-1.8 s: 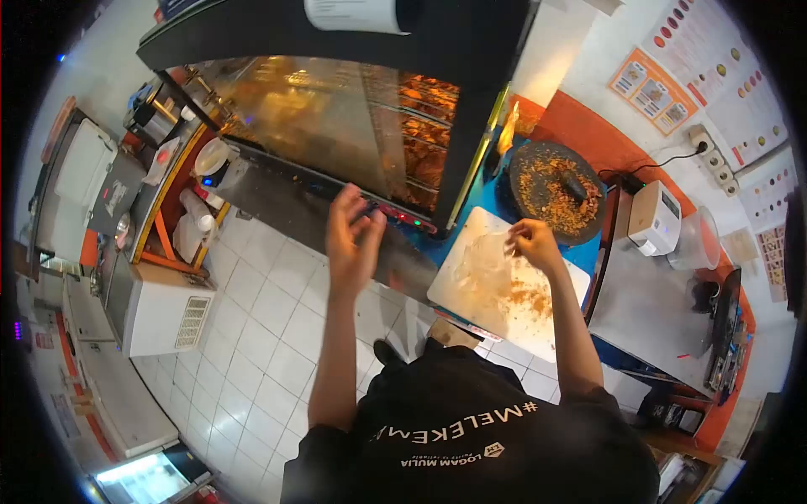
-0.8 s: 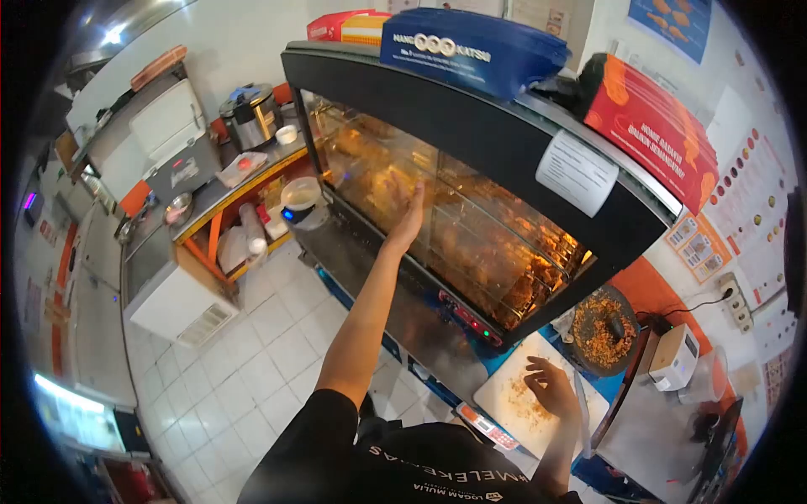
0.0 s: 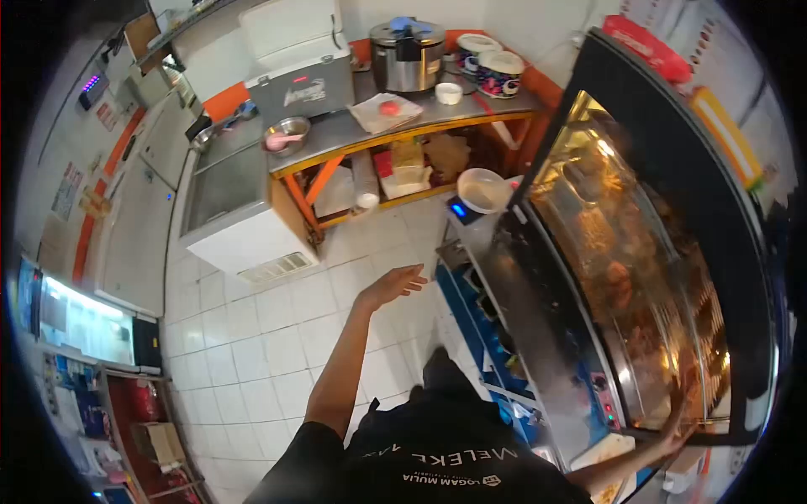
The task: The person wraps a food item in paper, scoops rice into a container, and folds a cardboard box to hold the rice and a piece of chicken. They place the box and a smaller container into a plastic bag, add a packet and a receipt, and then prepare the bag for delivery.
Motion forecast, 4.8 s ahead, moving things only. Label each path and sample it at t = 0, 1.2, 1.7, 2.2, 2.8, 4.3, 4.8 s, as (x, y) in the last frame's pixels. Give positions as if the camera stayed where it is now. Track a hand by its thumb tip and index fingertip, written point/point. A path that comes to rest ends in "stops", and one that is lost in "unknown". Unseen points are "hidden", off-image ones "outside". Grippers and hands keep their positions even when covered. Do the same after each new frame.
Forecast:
red plastic-lined rice mold cup: (388, 108) (388, 108) (388, 108) (388, 108) (388, 108) (428, 108) (420, 97)
left hand: (420, 268)/(421, 268) (363, 125)/(363, 128) (359, 122)/(359, 125) (360, 117)/(359, 120) (358, 112)/(357, 117) (361, 94)/(355, 91) (373, 101)/(369, 97)
right hand: (691, 423)/(685, 399) (363, 117)/(365, 111) (359, 114)/(360, 110) (362, 116)/(362, 111) (366, 119)/(368, 113) (419, 101)/(428, 97) (413, 88)/(421, 87)

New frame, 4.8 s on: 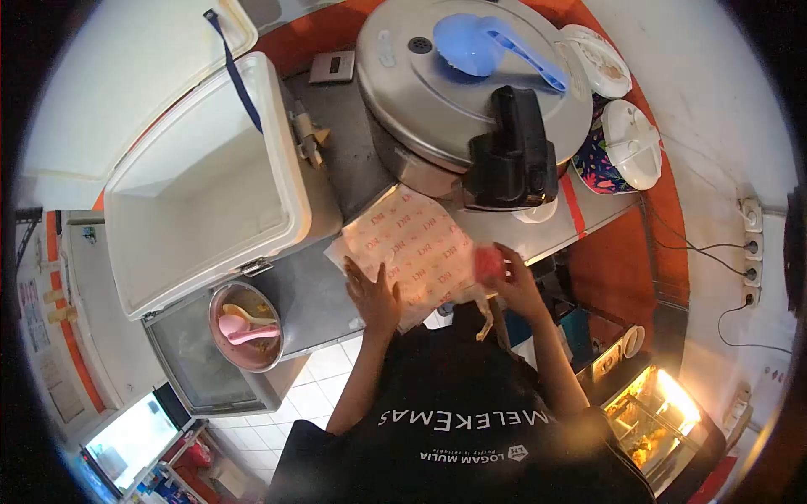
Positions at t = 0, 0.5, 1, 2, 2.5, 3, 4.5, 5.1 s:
red plastic-lined rice mold cup: (488, 265) (411, 284) (490, 266) (548, 217) (546, 211) (585, 188) (608, 194) (610, 193)
printed rice wrapping paper: (410, 252) (436, 264) stops
white rice paddle: (634, 157) (634, 157) (631, 146) (614, 134) (721, 120) (636, 125) (608, 161) (621, 162)
white rice cooker lid: (633, 142) (633, 142) (633, 142) (633, 142) (686, 126) stops
left hand: (393, 282)/(380, 264) (424, 273)/(418, 263) (502, 265)/(493, 246) (563, 210)/(547, 196) (564, 207)/(546, 193) (580, 160)/(587, 165) (604, 165)/(610, 175) (608, 162)/(613, 172)
right hand: (484, 281)/(496, 248) (552, 237)/(540, 220) (642, 148)/(641, 139) (631, 149)/(634, 140) (713, 123)/(712, 120) (650, 135)/(648, 136) (616, 159)/(614, 163) (630, 158)/(627, 167)

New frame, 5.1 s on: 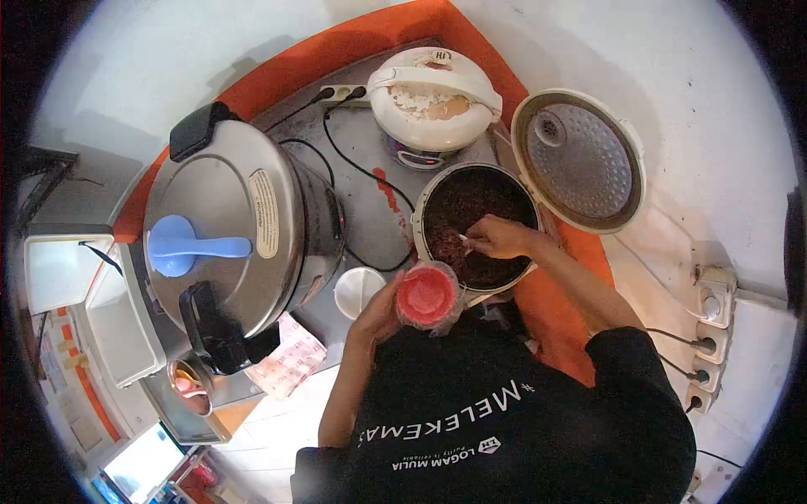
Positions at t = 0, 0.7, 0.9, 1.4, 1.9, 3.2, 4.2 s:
red plastic-lined rice mold cup: (427, 296) (460, 249) (487, 229) (477, 214) (401, 276) (445, 224) (459, 212)
white rice paddle: (464, 241) (520, 217) (503, 224) (533, 239) (468, 215) (511, 203) (509, 212)
portion of red-brown rice: hidden (507, 214) (488, 225) (479, 207) (401, 274) (447, 218) (460, 206)
left hand: (400, 270)/(425, 273) (440, 225)/(449, 215) (466, 193)/(502, 199) (450, 186)/(482, 191) (369, 249)/(401, 249) (417, 200)/(433, 196) (425, 192)/(459, 185)
right hand: (464, 242)/(470, 249) (545, 232)/(541, 229) (519, 273)/(520, 242) (568, 287)/(558, 256) (492, 225)/(492, 223) (539, 230)/(533, 220) (528, 257)/(519, 237)

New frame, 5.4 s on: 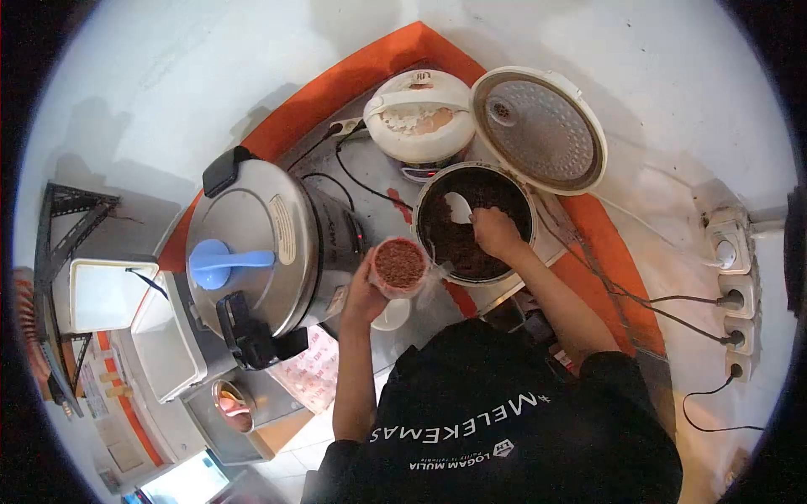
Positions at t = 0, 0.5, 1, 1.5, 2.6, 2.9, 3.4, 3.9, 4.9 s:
red plastic-lined rice mold cup: (400, 267) (412, 268) (465, 219) (462, 214) (332, 354) (331, 360) (329, 380) (299, 369) (321, 346)
white rice paddle: (462, 210) (451, 228) (480, 211) (475, 214) (457, 272) stops
white rice cooker lid: (538, 130) (538, 130) (538, 130) (538, 130) (464, 223) stops
portion of red-brown rice: (400, 263) (413, 264) (470, 216) hidden (328, 351) (321, 361) (310, 390) hidden hidden
left hand: (370, 252)/(396, 244) (373, 245)/(411, 242) (435, 194)/(468, 190) (427, 191)/(464, 186) (300, 350)/(321, 329) (305, 365)/(322, 342) (302, 388)/(308, 369) (317, 406)/(308, 393) (280, 372)/(275, 367)
right hand: (474, 221)/(480, 223) (463, 231)/(469, 242) (510, 254)/(510, 232) (503, 229)/(503, 242) (479, 299)/(482, 273) (525, 246)/(532, 239) (321, 361)/(317, 368) (300, 375)/(287, 363) (309, 348)/(303, 338)

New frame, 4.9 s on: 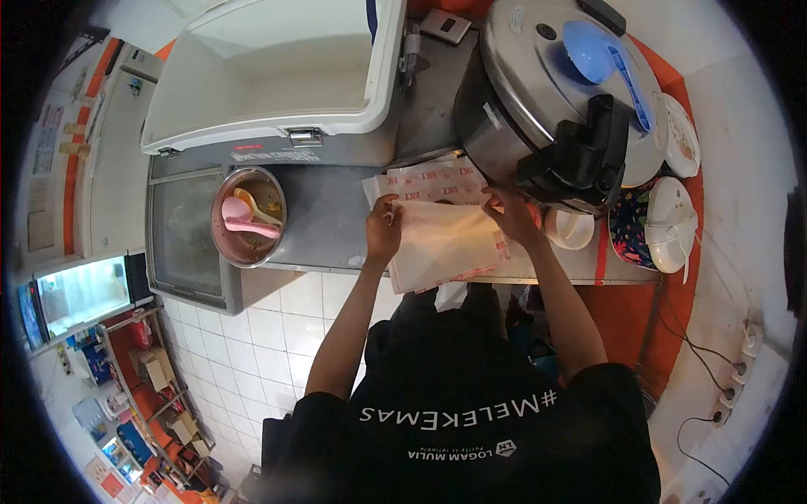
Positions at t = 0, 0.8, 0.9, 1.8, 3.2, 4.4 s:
left hand: (402, 211)/(397, 200) (417, 253)/(415, 237) (416, 239)/(414, 230) (395, 240)/(387, 237) (439, 241)/(447, 226) (427, 235)/(427, 228)
right hand: (485, 208)/(484, 192) (459, 235)/(463, 232) (461, 233)/(463, 229) (446, 252)/(438, 222) (455, 251)/(448, 233) (466, 224)/(465, 221)

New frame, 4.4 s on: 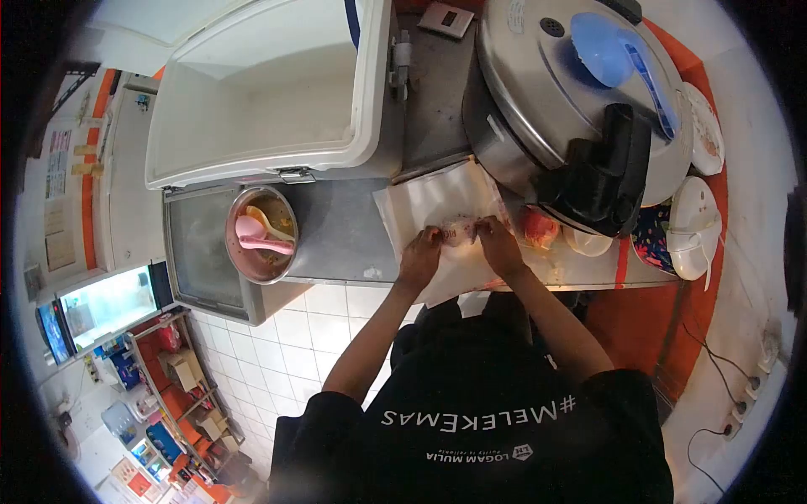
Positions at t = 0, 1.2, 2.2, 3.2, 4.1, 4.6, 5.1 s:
red plastic-lined rice mold cup: (540, 227) (540, 227) (442, 238) (444, 417) hidden hidden hidden
printed rice wrapping paper: (458, 231) (439, 264) (365, 302) (443, 468) (462, 482) stops
left hand: (439, 247)/(439, 239) (460, 272)/(459, 243) (365, 314)/(345, 281) (417, 466)/(432, 458) outside (416, 500)/(418, 498) outside
right hand: (480, 235)/(478, 231) (446, 284)/(434, 238) (436, 250)/(436, 219) (447, 476)/(449, 465) (409, 478)/(409, 474) (405, 503)/(406, 497) outside

